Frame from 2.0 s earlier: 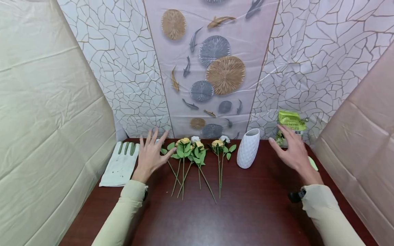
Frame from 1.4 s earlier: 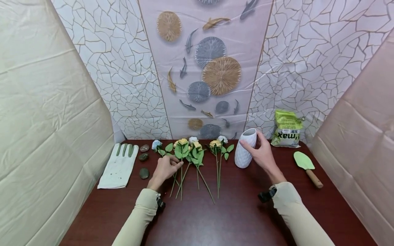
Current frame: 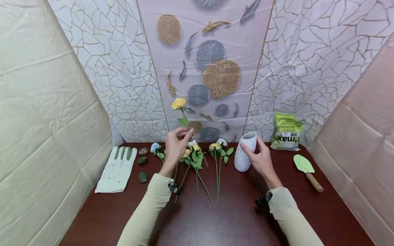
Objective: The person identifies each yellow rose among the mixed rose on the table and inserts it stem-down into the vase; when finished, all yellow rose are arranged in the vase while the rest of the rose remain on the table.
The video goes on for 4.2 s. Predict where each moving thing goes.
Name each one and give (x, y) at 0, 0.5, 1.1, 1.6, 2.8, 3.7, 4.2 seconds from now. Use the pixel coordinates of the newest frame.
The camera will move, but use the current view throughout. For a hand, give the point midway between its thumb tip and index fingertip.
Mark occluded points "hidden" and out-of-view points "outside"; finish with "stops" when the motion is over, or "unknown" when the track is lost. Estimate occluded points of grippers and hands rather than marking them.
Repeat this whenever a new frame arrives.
yellow rose: (179, 105) (198, 86) (223, 81) (248, 100) (250, 118) stops
left hand: (197, 130) (217, 113) (240, 108) (251, 126) (231, 133) (201, 168) (203, 167)

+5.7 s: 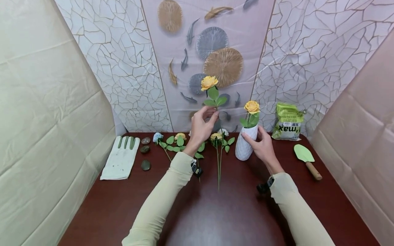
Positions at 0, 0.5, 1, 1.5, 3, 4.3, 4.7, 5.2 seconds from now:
yellow rose: (209, 83) (212, 78) (216, 78) (213, 78) (241, 111) stops
left hand: (222, 110) (228, 105) (234, 102) (234, 102) (247, 119) (237, 128) (214, 137) (195, 148)

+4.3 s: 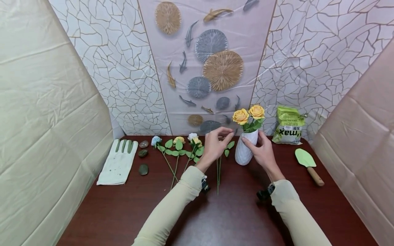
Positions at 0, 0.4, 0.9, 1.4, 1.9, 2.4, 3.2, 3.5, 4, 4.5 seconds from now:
yellow rose: (197, 142) (197, 142) (197, 142) (197, 142) (196, 142) (195, 125) (203, 88) (202, 78) (196, 82) (203, 86)
left hand: (236, 132) (213, 141) (194, 152) (192, 159) (193, 158) (196, 148) (217, 117) (221, 107) (222, 103) (227, 106)

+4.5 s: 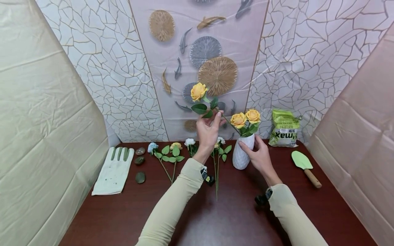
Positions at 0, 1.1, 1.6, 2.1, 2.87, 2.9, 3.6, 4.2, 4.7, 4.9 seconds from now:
yellow rose: (198, 92) (216, 105) (227, 106) (227, 111) (231, 114) (232, 114) (233, 113) (235, 118) stops
left hand: (223, 111) (237, 125) (242, 126) (240, 126) (240, 129) (240, 129) (242, 130) (243, 130) (244, 132) (243, 134)

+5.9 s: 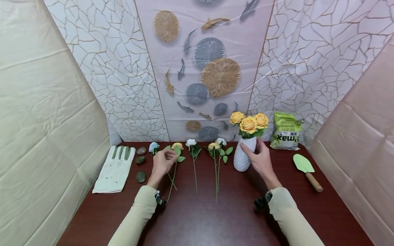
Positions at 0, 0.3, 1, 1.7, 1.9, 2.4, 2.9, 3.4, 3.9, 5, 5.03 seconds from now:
yellow rose: (177, 146) (177, 146) (180, 145) (191, 119) (192, 111) (194, 99) (187, 95) (189, 96) (199, 104) (218, 107) (218, 107)
left hand: (182, 154) (179, 164) (181, 163) (190, 142) (196, 136) (212, 124) (214, 115) (214, 115) (224, 121) (238, 124) (238, 124)

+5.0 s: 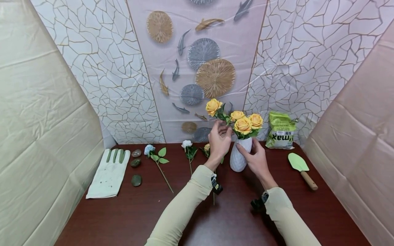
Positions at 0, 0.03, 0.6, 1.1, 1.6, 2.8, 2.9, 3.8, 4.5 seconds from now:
yellow rose: (214, 107) (214, 107) (223, 111) (221, 111) (230, 116) stops
yellow rose: (207, 148) (207, 148) (207, 148) (207, 148) (207, 148) (207, 148) (207, 148) (205, 144) (189, 114)
left hand: (233, 124) (233, 124) (238, 129) (235, 127) (240, 133) (215, 162) (216, 163) (213, 160) (208, 129)

